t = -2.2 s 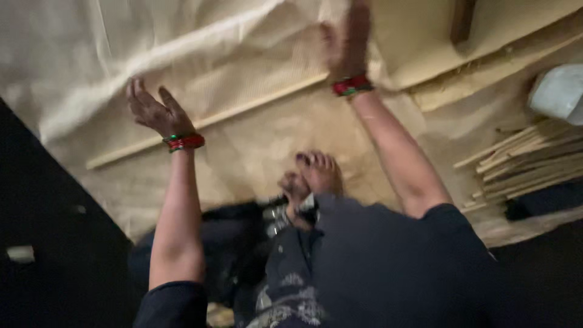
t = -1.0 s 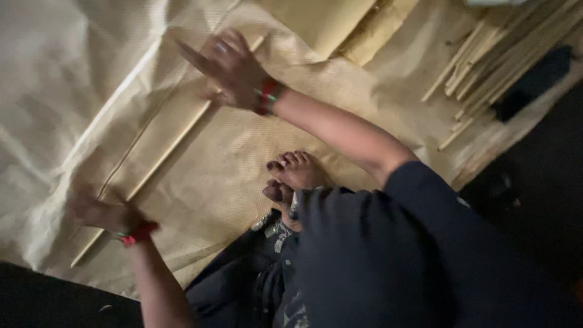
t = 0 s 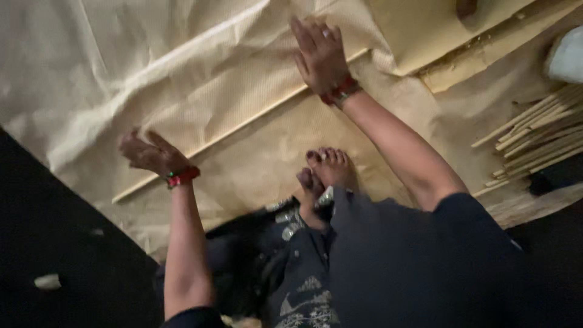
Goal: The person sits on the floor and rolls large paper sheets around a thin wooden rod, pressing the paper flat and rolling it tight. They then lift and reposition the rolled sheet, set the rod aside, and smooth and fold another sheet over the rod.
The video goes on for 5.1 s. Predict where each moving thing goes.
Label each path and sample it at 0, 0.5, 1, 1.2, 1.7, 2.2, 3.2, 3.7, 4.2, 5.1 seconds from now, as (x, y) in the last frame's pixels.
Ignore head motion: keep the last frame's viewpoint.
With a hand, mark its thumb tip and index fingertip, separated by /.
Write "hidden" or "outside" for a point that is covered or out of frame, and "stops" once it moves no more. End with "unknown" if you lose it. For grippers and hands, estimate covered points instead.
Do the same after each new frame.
rolled paper tube: (241, 126) (278, 145) (255, 107) (256, 112) (282, 137) (251, 105) (243, 109) (288, 131) (253, 108) (256, 117)
left hand: (158, 132)/(134, 131) (215, 179)/(183, 181) (154, 134)/(124, 129) (220, 145)/(204, 148) (220, 154)/(188, 152) (221, 127)/(202, 123) (188, 131)/(151, 127) (218, 172)/(182, 177) (151, 148)/(116, 144) (168, 128)/(132, 127)
right hand: (289, 58)/(291, 18) (328, 114)/(338, 73) unknown

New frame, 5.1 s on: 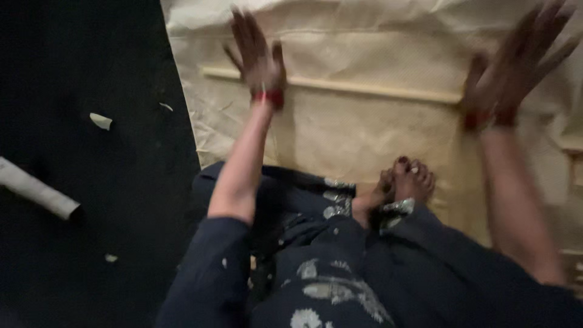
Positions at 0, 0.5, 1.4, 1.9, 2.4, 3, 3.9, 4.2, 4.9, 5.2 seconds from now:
rolled paper tube: (364, 89) (388, 92) (436, 213) (412, 232) (137, 145) hidden hidden hidden hidden hidden
left hand: (277, 47)/(247, 25) (379, 99)/(370, 96) (317, 155)/(308, 146) (346, 223)/(340, 217) (139, 167)/(139, 159) (411, 86)/(449, 65) (432, 50)/(437, 59) (474, 79)/(479, 66) outside outside
right hand: (476, 62)/(528, 29) (569, 54)/outside unknown

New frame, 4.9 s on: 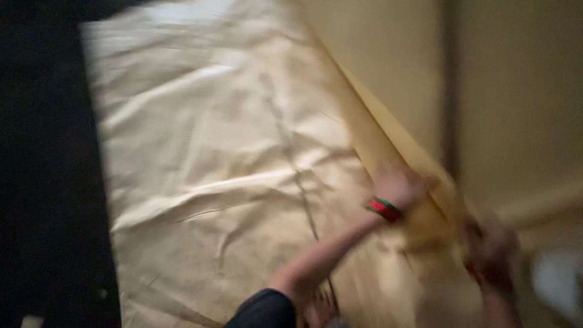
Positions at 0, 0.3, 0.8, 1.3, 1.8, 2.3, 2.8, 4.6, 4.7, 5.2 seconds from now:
thin dark metal rod: (300, 187) (300, 187) (300, 187) (300, 187) (300, 187) (300, 187) (300, 187) (300, 187) (300, 187) (316, 181)
large tan paper sheet: (455, 100) (424, 77) (431, 64) (343, 154) (258, 172) (154, 238) (123, 221) (146, 185) (146, 185) (129, 216)
dark flat wooden bar: (450, 91) (450, 91) (472, 25) (468, 90) (409, 122) (392, 118) (451, 143) stops
large tan paper sheet: hidden hidden hidden (573, 91) (573, 91) (573, 91) (367, 158) (437, 110) (342, 226) (342, 226)
left hand: (428, 175)/(412, 173) (405, 153)/(399, 160) (417, 118)/(416, 117) (207, 216)/(206, 210) (202, 287)/(195, 284) outside (186, 273)/(167, 265) (253, 203)/(225, 183) (226, 217)/(183, 207) (210, 153)/(205, 145)
right hand: (454, 226)/(466, 229) (463, 183)/(480, 180) (477, 129)/(482, 144) (480, 163)/(491, 169) (449, 185)/(461, 192) (445, 183)/(478, 191) (476, 158)/(506, 140) (477, 156)/(525, 126) (396, 182)/(416, 158) (348, 193)/(351, 180)

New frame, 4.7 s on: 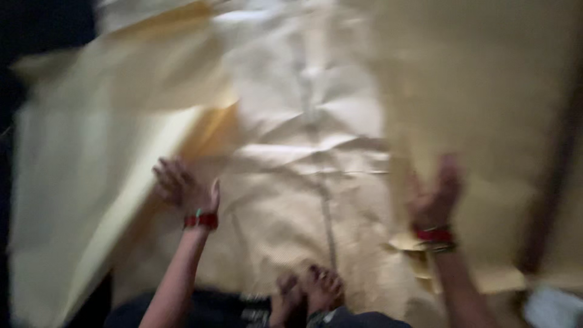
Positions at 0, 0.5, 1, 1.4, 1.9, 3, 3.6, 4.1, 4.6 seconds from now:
thin dark metal rod: (321, 169) (333, 158) (450, 225) (494, 274) (474, 253) (400, 287) (293, 153) (237, 190) (221, 209)
large tan paper sheet: (109, 155) (117, 155) (263, 74) (315, 135) (120, 121) (234, 206) (185, 258) (187, 238) (211, 234)
left hand: (222, 176)/(178, 157) (216, 102)/(211, 93) (368, 183)/(380, 178) (198, 171)/(185, 149) (229, 173)/(200, 145) (291, 277)/(300, 267) outside outside outside
right hand: (411, 177)/(441, 157) (354, 175)/(360, 163) (523, 180)/(526, 175) outside/(568, 248) (491, 203)/(487, 194) (448, 255)/(456, 258) (288, 108)/(292, 108) (273, 171)/(263, 167) (333, 136)/(356, 119)

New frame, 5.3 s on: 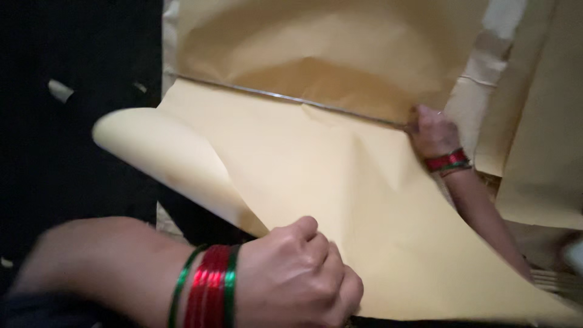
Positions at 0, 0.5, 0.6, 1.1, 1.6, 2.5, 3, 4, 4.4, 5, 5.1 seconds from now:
large tan paper sheet: (301, 132) outside outside (325, 11) outside (328, 20) (313, 70) (313, 85) (315, 81) (342, 66) (337, 66)
left hand: (320, 297)/(313, 272) outside outside (288, 5)/outside (297, 85)/(286, 64) (243, 86)/(238, 83) (306, 121)/(299, 114) (272, 119)/(263, 110) (307, 122)/(298, 113) (249, 104)/(226, 98) (251, 101)/(228, 98)
right hand: (411, 116)/(417, 117) (482, 151)/(482, 152) (420, 158)/(426, 148) (353, 142)/(372, 115) (359, 118)/(382, 92) (401, 117)/(421, 110) (326, 117)/(326, 118) (377, 115)/(377, 123) (349, 115)/(349, 114) (424, 121)/(440, 121) (430, 119)/(445, 120)

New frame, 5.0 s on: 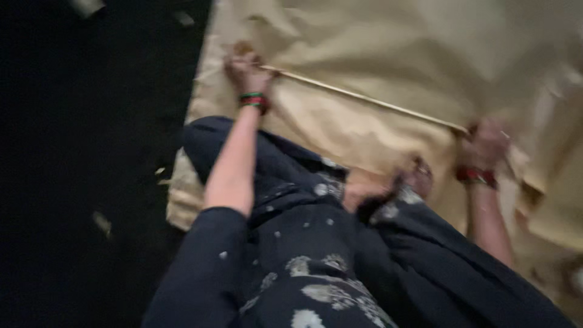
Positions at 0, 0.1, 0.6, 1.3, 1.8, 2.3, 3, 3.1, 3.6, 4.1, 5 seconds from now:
large tan paper sheet: (392, 50) (387, 49) (391, 50) (367, 67) (357, 64) (369, 72) (371, 72) (375, 72) (368, 80) (365, 77) (366, 86)
left hand: (282, 69)/(259, 56) (286, 66)/(263, 57) (283, 69)/(262, 62) (301, 88)/(292, 77) (347, 108)/(341, 91) (286, 76)/(280, 75) (309, 92)/(305, 84) (329, 100)/(325, 90) (278, 88)/(268, 77) (274, 76)/(271, 79) (270, 84)/(265, 80)
right hand: (455, 126)/(471, 130) (461, 126)/(476, 129) (465, 132)/(480, 134) (412, 123)/(427, 122) (382, 105)/(379, 101) (448, 138)/(463, 136) (426, 132)/(432, 126) (381, 118)/(379, 112) (445, 141)/(456, 138) (462, 140)/(467, 145) (414, 133)/(422, 132)

